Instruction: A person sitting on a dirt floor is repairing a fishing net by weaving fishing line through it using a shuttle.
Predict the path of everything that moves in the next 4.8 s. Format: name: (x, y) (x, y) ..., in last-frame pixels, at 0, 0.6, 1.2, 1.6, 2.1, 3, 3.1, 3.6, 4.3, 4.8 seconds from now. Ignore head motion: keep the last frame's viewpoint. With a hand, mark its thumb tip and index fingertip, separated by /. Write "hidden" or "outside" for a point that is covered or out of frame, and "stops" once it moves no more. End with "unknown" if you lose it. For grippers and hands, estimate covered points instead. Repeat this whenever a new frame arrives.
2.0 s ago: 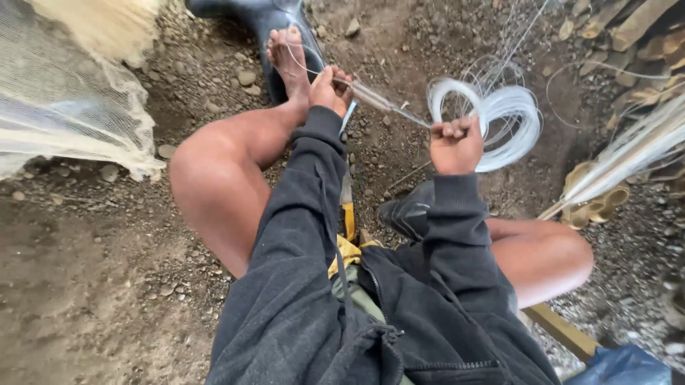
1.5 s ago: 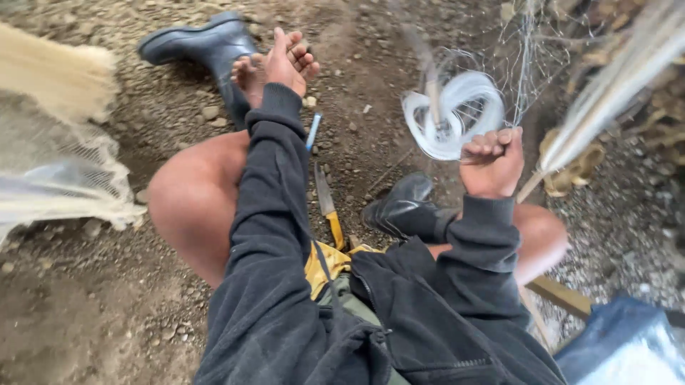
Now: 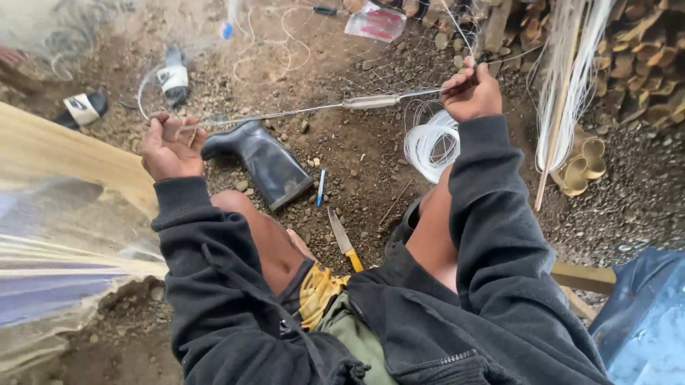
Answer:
gray oblong net shuttle: (371, 102) (363, 115) (331, 107) (358, 117) (375, 118) (332, 139) (331, 144) (326, 146) (327, 141) (321, 145)
clear fishing net with white edge line: (439, 43) (426, 42) (344, 41) (354, 51) (347, 52) (308, 81) (307, 85) (313, 89) (309, 86) (309, 82)
left hand: (152, 124)/(157, 120) (150, 179)/(160, 173) (124, 217)/(133, 210) (150, 178)/(167, 164) (326, 126)/(341, 123) (271, 147)/(288, 127) (271, 148)/(286, 129) (327, 152)/(315, 142) (320, 150)/(308, 143) (314, 145)/(309, 139)
right hand: (485, 60)/(473, 58) (472, 51)/(475, 54) (382, 64)/(369, 66) (378, 94)/(376, 85) (399, 104)/(401, 90) (342, 122)/(352, 108) (344, 125)/(352, 114) (337, 129)/(341, 128) (346, 110)/(344, 113) (340, 127)/(336, 126)

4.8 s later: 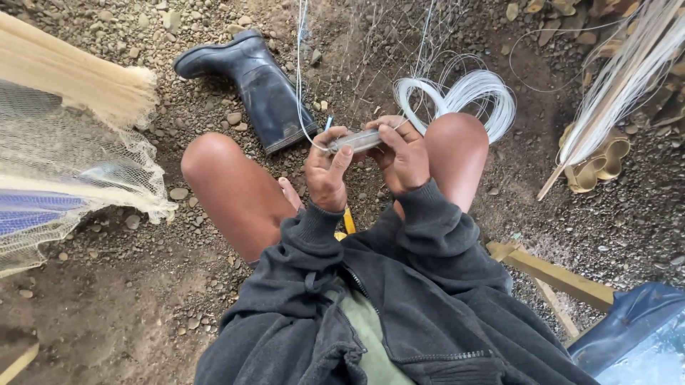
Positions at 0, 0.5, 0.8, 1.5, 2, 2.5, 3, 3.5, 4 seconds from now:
gray oblong net shuttle: (356, 141) (362, 146) (365, 147) (364, 148) (369, 148) (366, 150) (364, 152) (364, 153) (370, 150)
clear fishing net with white edge line: (362, 62) (364, 69) (369, 71) (367, 73) (378, 72) (369, 72) (368, 75) (367, 75) (359, 80)
left hand: (351, 142)/(345, 131) (343, 129)/(342, 129) (359, 132)/(358, 126) (351, 125)/(351, 122) (370, 136)/(364, 131) (351, 119)/(348, 122) (346, 121)/(344, 124) (334, 132)/(333, 124) (295, 125)/(303, 123)
right hand: (383, 125)/(379, 120) (383, 132)/(381, 129) (384, 131)/(382, 127) (384, 137)/(379, 127) (385, 140)/(387, 127) (377, 152)/(382, 134) (374, 153)/(382, 133) (375, 155)/(383, 134) (387, 151)/(395, 134)

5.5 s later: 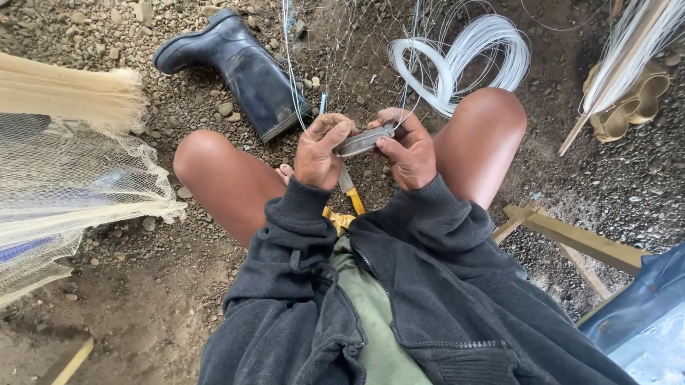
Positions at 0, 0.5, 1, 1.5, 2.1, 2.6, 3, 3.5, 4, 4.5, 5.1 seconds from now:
left hand: (347, 125)/(345, 122) (342, 122)/(340, 121) (332, 122)/(333, 123) (334, 123)/(334, 123) (331, 124)/(332, 125) (328, 126)/(331, 127) (332, 122)/(332, 121) (328, 119)/(330, 120) (309, 118)/(338, 116) (309, 112)/(338, 122) (310, 117)/(332, 115)
right hand: (379, 138)/(385, 111) (374, 142)/(385, 111) (370, 143)/(383, 112) (370, 145)/(378, 127) (373, 143)/(385, 115) (373, 144)/(382, 122) (372, 145)/(381, 125) (374, 145)/(383, 121) (378, 146)/(389, 121) (380, 151)/(392, 123) (382, 151)/(394, 125)

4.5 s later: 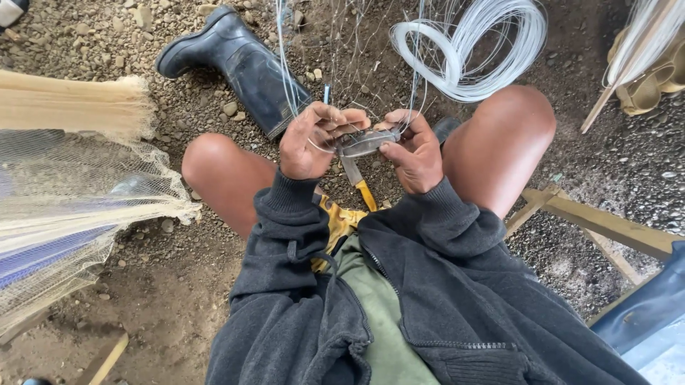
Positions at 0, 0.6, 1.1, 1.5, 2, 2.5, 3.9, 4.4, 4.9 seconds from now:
gray oblong net shuttle: (368, 143) (370, 144) (379, 147) (383, 147) (378, 151) (377, 144) (363, 142) (364, 134) (399, 129)
clear fishing net with white edge line: (352, 62) (355, 64) (353, 70) (357, 75) (359, 77) (351, 72) (341, 66) (340, 51) (378, 44)
left hand: (303, 111)/(334, 119) (305, 116)/(329, 112) (348, 165)/(356, 140) (344, 183)/(350, 176) (353, 155)/(352, 152) (340, 173)/(338, 170) (328, 157)/(330, 155) (326, 167)/(330, 168) (344, 138)/(347, 135)
right hand: (380, 145)/(391, 116) (381, 146)/(394, 118) (397, 139)/(398, 117) (398, 145)/(406, 121) (382, 155)/(394, 132) (392, 140)/(400, 110) (379, 133)/(387, 112) (382, 132)/(390, 103) (394, 138)/(408, 98)

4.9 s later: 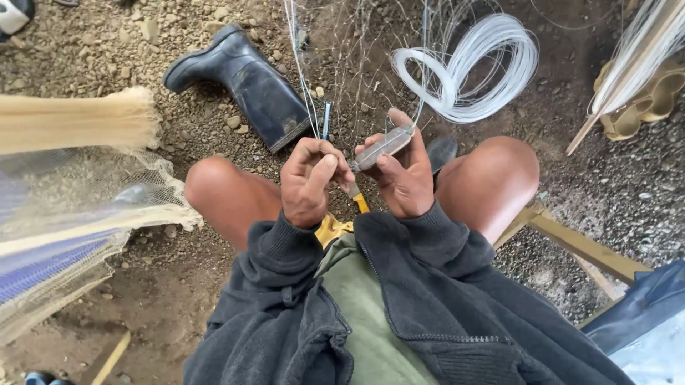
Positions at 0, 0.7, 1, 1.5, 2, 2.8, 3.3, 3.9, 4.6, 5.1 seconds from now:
gray oblong net shuttle: (384, 148) (481, 134) (488, 132) (485, 132) (480, 133) (473, 135) (471, 131) (469, 134) (477, 138) (478, 136)
clear fishing net with white edge line: (362, 66) (456, 52) (469, 47) (470, 41) (465, 42) (461, 42) (452, 43) (454, 42) (467, 49) (463, 49)
left hand: (330, 157)/(333, 154) (455, 152)/(475, 139) (476, 146)/(482, 139) (470, 137)/(474, 133) (470, 139)/(473, 137) (464, 144)/(478, 132) (459, 153)/(472, 136) (462, 148)/(459, 146) (464, 146)/(468, 140) (470, 156)/(476, 148)
right hand: (379, 157)/(394, 116) (472, 146)/(476, 112) (474, 147)/(483, 114) (472, 148)/(481, 113) (464, 149)/(475, 114) (458, 148)/(462, 117) (454, 147)/(459, 131) (448, 150)/(459, 136) (467, 145)/(471, 130) (462, 148)/(469, 130)

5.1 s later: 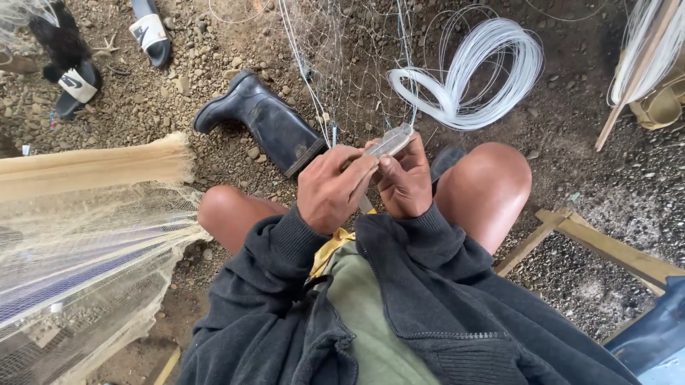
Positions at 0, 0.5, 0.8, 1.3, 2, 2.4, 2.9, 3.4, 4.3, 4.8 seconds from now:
left hand: (372, 166)/(376, 158) (361, 165)/(366, 160) (358, 164)/(364, 158) (347, 177)/(357, 170) (359, 167)/(356, 154) (350, 169)/(355, 160) (359, 171)/(370, 168) (365, 171)/(372, 163) (348, 164)/(350, 159) (341, 165)/(343, 160)
right hand: (384, 157)/(392, 138) (371, 166)/(387, 137) (365, 168)/(385, 138) (365, 166)/(390, 138) (366, 160)/(393, 138) (369, 158)/(392, 135) (370, 156)/(388, 135) (378, 152)/(385, 136) (364, 157)/(385, 134) (361, 159)/(384, 136)

